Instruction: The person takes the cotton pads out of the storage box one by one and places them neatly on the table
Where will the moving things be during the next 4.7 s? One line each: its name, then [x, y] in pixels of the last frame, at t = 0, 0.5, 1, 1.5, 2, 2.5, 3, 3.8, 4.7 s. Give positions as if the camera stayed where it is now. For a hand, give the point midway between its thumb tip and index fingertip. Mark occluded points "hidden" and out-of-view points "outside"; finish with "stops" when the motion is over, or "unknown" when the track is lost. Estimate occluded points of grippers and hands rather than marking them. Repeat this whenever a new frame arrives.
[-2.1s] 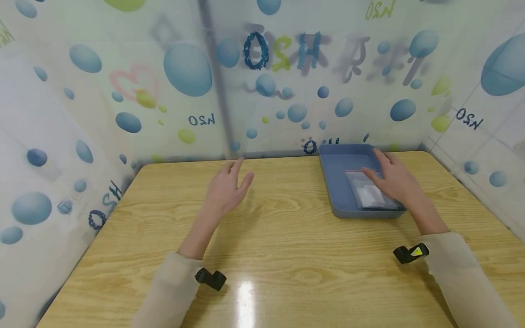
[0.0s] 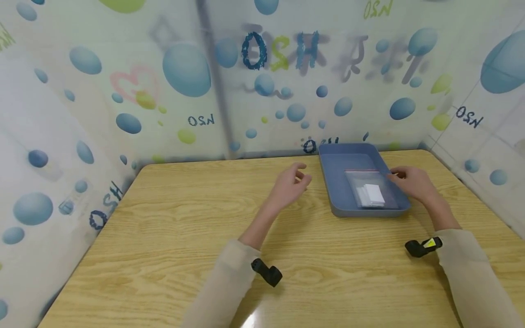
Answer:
left hand: [305, 171] [319, 174] [331, 177] [340, 179] [349, 181] [350, 183] [351, 185] [356, 184] [359, 181]

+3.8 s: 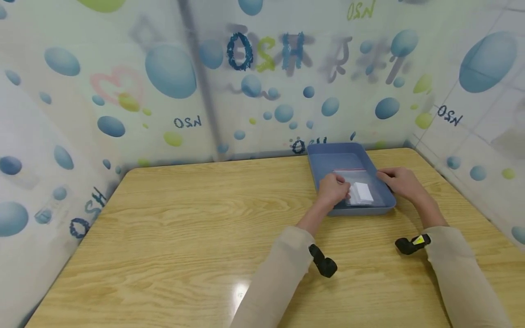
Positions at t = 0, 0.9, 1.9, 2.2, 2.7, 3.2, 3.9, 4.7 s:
clear zip bag with white cotton pad: [359, 188] [360, 187] [359, 184] [356, 183] [342, 175] [328, 168] [308, 164] [291, 166]
left hand: [344, 183] [346, 180] [344, 175] [340, 174] [327, 166] [313, 159] [291, 156] [276, 159]

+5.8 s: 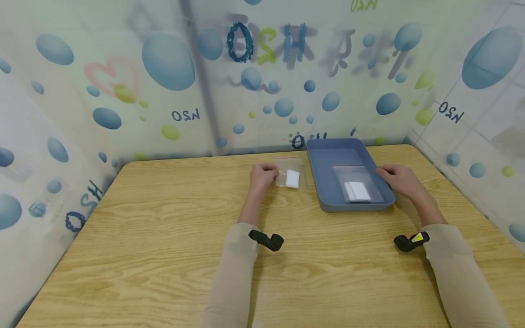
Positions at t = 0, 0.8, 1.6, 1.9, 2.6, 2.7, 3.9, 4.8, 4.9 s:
left hand: [273, 170] [270, 174] [280, 160] [287, 158] [302, 158] [305, 158] [334, 176] [334, 181] [333, 184]

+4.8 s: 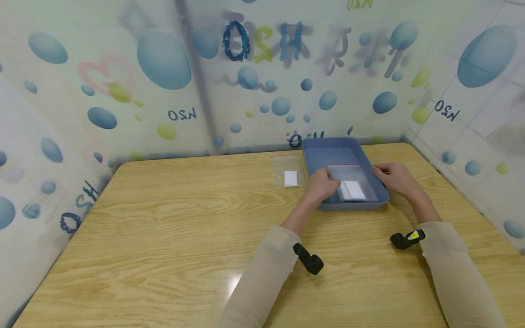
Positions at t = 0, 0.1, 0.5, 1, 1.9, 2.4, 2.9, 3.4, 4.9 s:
clear zip bag with white cotton pad: [352, 184] [352, 184] [353, 185] [355, 185] [354, 184] [353, 184] [349, 183] [344, 179] [313, 169]
left hand: [331, 180] [331, 183] [337, 182] [339, 179] [339, 175] [339, 174] [333, 173] [326, 169] [292, 158]

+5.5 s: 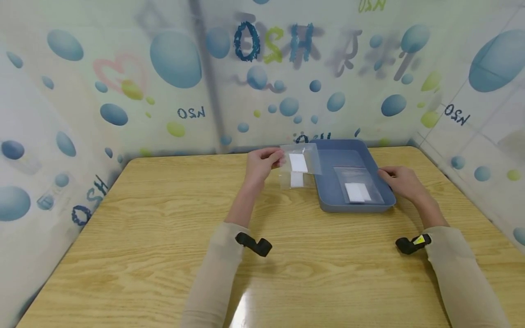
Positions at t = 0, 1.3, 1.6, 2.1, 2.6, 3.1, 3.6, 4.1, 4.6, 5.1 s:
clear zip bag with white cotton pad: [299, 159] [266, 165] [262, 167] [258, 172] [259, 174] stops
left hand: [278, 152] [249, 156] [245, 158] [241, 165] [241, 169] [242, 172] [240, 172] [238, 168] [242, 162] [249, 155]

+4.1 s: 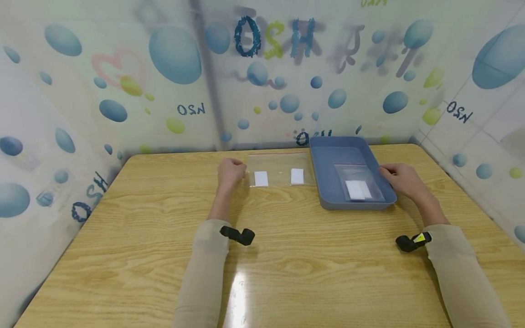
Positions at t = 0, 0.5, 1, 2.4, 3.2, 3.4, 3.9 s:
left hand: [239, 166] [242, 159] [250, 153] [276, 146] [305, 155] [311, 160] [328, 168]

